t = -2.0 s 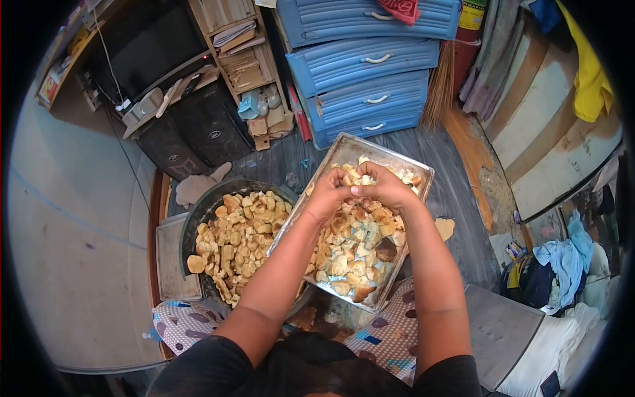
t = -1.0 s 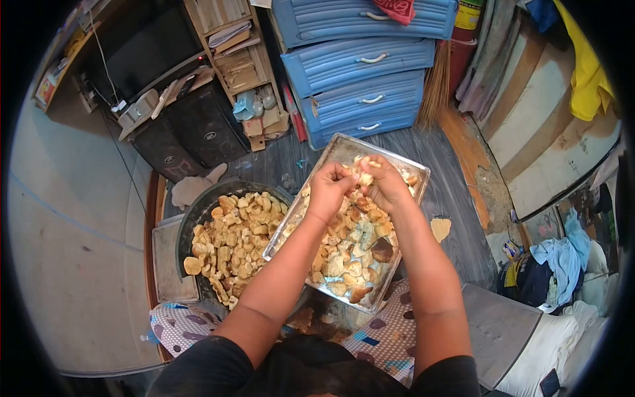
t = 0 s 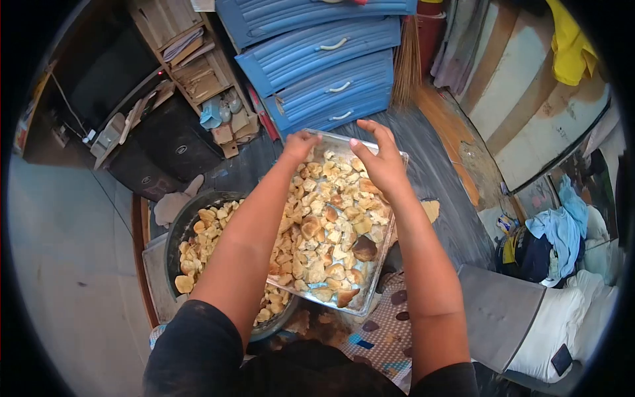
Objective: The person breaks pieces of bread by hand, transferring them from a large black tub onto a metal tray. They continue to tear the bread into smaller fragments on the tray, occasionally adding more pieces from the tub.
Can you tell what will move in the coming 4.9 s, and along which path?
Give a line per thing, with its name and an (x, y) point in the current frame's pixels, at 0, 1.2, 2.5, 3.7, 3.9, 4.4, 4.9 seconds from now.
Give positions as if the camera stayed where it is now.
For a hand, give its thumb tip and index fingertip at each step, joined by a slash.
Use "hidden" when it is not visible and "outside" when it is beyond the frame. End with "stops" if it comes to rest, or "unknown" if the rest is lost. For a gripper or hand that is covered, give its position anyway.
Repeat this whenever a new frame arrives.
tan crusted bread piece: hidden hidden (279, 242) (289, 224) (296, 216) (304, 200) (342, 160)
left hand: (314, 134)/(310, 133) (330, 139)/(329, 129) (272, 259)/(272, 245) (271, 229)/(283, 218) (283, 220)/(287, 217) (294, 205)/(293, 199) (293, 157)/(282, 161)
right hand: (352, 140)/(361, 123) (353, 142)/(358, 130) (282, 254)/(294, 243) (292, 220)/(293, 210) (299, 214)/(297, 204) (303, 200)/(301, 193) (338, 158)/(338, 150)

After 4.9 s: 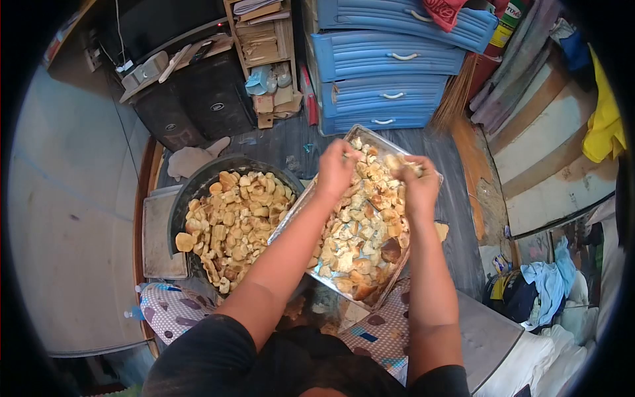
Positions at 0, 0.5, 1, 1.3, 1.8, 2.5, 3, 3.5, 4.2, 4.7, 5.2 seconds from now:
tan crusted bread piece: (405, 167) (420, 157) (409, 167) hidden hidden hidden hidden hidden hidden hidden hidden
flat golden bread slice: hidden hidden hidden hidden hidden hidden (308, 231) (339, 220) (345, 215) (351, 218) (357, 232)
left hand: (359, 150)/(347, 150) (342, 153)/(339, 148) (319, 172)/(314, 164) (218, 216)/(216, 216) (254, 242)/(248, 226) (262, 237)/(259, 233) (305, 220)/(300, 216) (333, 212)/(327, 212) (346, 218)/(348, 205) (350, 216)/(350, 209) (351, 235)/(361, 221)
right hand: (402, 165)/(404, 157) (424, 156)/(425, 149) (417, 168)/(416, 159) (376, 166)/(377, 142) (279, 305)/(273, 289) (291, 288)/(283, 275) (302, 243)/(309, 213) (352, 224)/(352, 206) (355, 218)/(356, 214) (354, 223)/(354, 214) (368, 209)/(367, 208)

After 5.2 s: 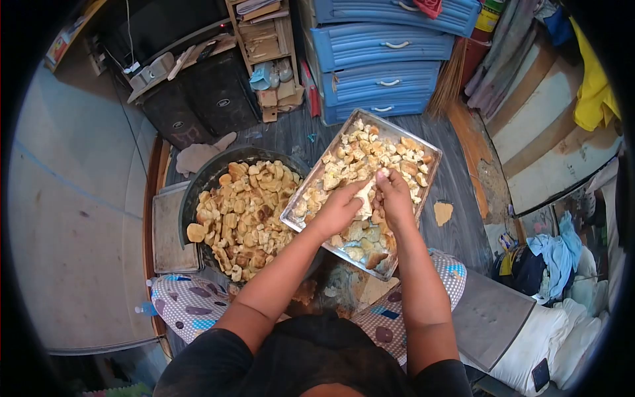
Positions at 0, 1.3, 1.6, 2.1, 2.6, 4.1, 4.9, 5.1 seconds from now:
flat golden bread slice: (365, 197) (371, 177) (378, 166) (393, 119) (385, 128) hidden hidden hidden
pale bread fragment: hidden hidden hidden hidden hidden (360, 146) (368, 157) (366, 157)
left hand: (360, 199)/(368, 187) (352, 164)/(355, 162) (381, 168)/(378, 151) (385, 111)/(384, 110) (381, 121)/(379, 111) (353, 140)/(355, 138) (332, 179)/(336, 172) (335, 174)/(337, 170)
right hand: (374, 173)/(372, 174) (379, 171)/(386, 165) (381, 158)/(383, 151) (404, 121)/(405, 112) (390, 135)/(391, 129) (364, 142)/(355, 135) (373, 155)/(369, 141) (373, 158)/(365, 146)

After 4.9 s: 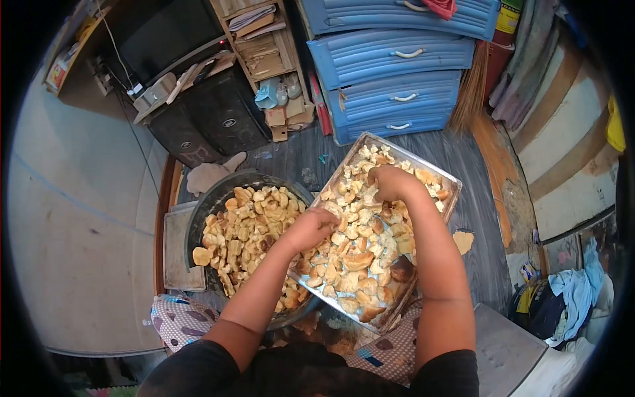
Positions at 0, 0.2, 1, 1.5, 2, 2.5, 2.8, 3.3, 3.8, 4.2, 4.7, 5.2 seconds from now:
pale bread fragment: hidden hidden (313, 197) (323, 209) hidden hidden hidden hidden hidden hidden hidden hidden
oblong golden bread piece: (357, 261) (357, 261) (357, 261) (357, 261) (357, 261) (354, 243) (354, 239) (350, 238) (356, 208) (359, 216) (356, 205) (351, 207)
left hand: (328, 222)/(333, 213) (331, 217)/(334, 211) (309, 187)/(310, 185) (323, 212)/(317, 205) (360, 200)/(359, 184) (346, 245)/(350, 226) (351, 240)/(356, 219) (344, 233)/(347, 221) (359, 219)/(351, 200) (356, 223)/(356, 203) (353, 214)/(348, 184) (350, 215)/(351, 188)
right hand: (377, 192)/(373, 175) (377, 196)/(369, 181) (327, 198)/(320, 188) (380, 161)/(379, 151) (374, 185)/(374, 183) (367, 263)/(364, 248) (365, 262)/(368, 251) (361, 258)/(364, 247) (361, 217)/(367, 212) (370, 215)/(368, 201) (358, 198)/(358, 195) (356, 205)/(355, 194)

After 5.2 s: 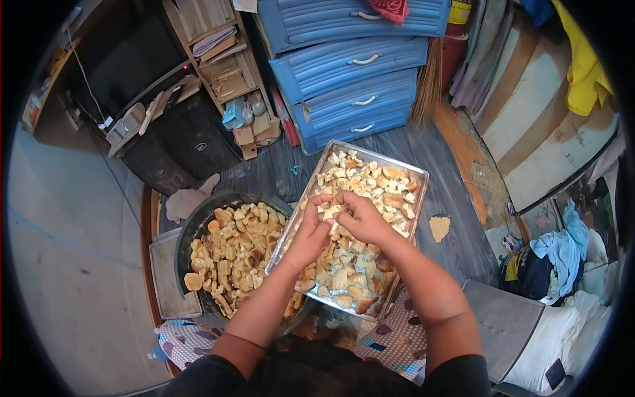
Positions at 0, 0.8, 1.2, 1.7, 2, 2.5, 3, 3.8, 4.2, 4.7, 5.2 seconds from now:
oblong golden bread piece: (329, 211) (335, 214) (334, 224) (335, 205) (347, 189) (364, 153) hidden hidden hidden hidden hidden
left hand: (330, 218)/(328, 194) (323, 216)/(329, 214) (328, 202)/(335, 203) (340, 203)/(337, 196) (351, 187)/(343, 190) (373, 150)/(363, 150) (355, 145)/(356, 146) (331, 157)/(326, 147) (196, 245)/(203, 235) (269, 313)/(267, 292) (286, 321)/(284, 298)
right hand: (334, 209)/(332, 199) (340, 210)/(342, 199) (333, 203)/(331, 197) (341, 200)/(341, 192) (350, 186)/(351, 185) (379, 161)/(381, 158) (377, 157)/(374, 146) (365, 154)/(364, 143) (391, 179)/(403, 163) (345, 245)/(356, 220) (325, 274)/(330, 247)

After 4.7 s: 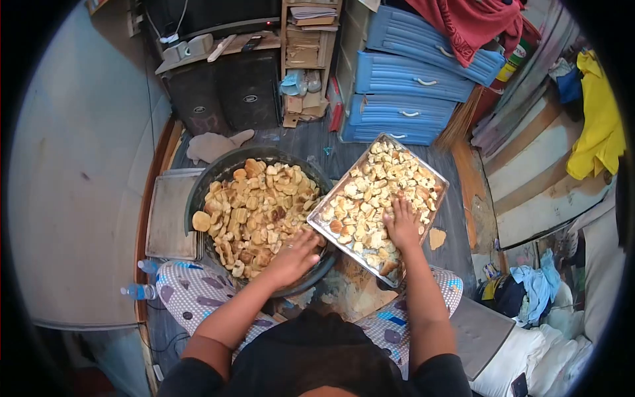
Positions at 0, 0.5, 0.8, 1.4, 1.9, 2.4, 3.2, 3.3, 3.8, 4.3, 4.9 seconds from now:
round browned bread piece: hidden hidden hidden hidden (286, 234) (342, 229) (351, 223) (353, 223) (374, 211) (392, 190) (431, 171)
left hand: (314, 252)/(312, 235) (326, 264)/(326, 244) (321, 261)/(319, 242) (273, 243)/(270, 239) (285, 229)/(286, 227) (337, 236)/(340, 232) (357, 228)/(355, 211) (356, 229)/(353, 214) (369, 213)/(366, 208) (397, 191)/(394, 188) (436, 160)/(441, 165)
right hand: (385, 213)/(396, 197) (365, 232)/(374, 211) (373, 245)/(375, 234) (351, 243)/(347, 236) (326, 251)/(321, 240) (348, 232)/(343, 222) (359, 231)/(361, 215) (358, 234)/(359, 214) (381, 210)/(389, 208) (451, 181)/(456, 177) (431, 174)/(431, 164)

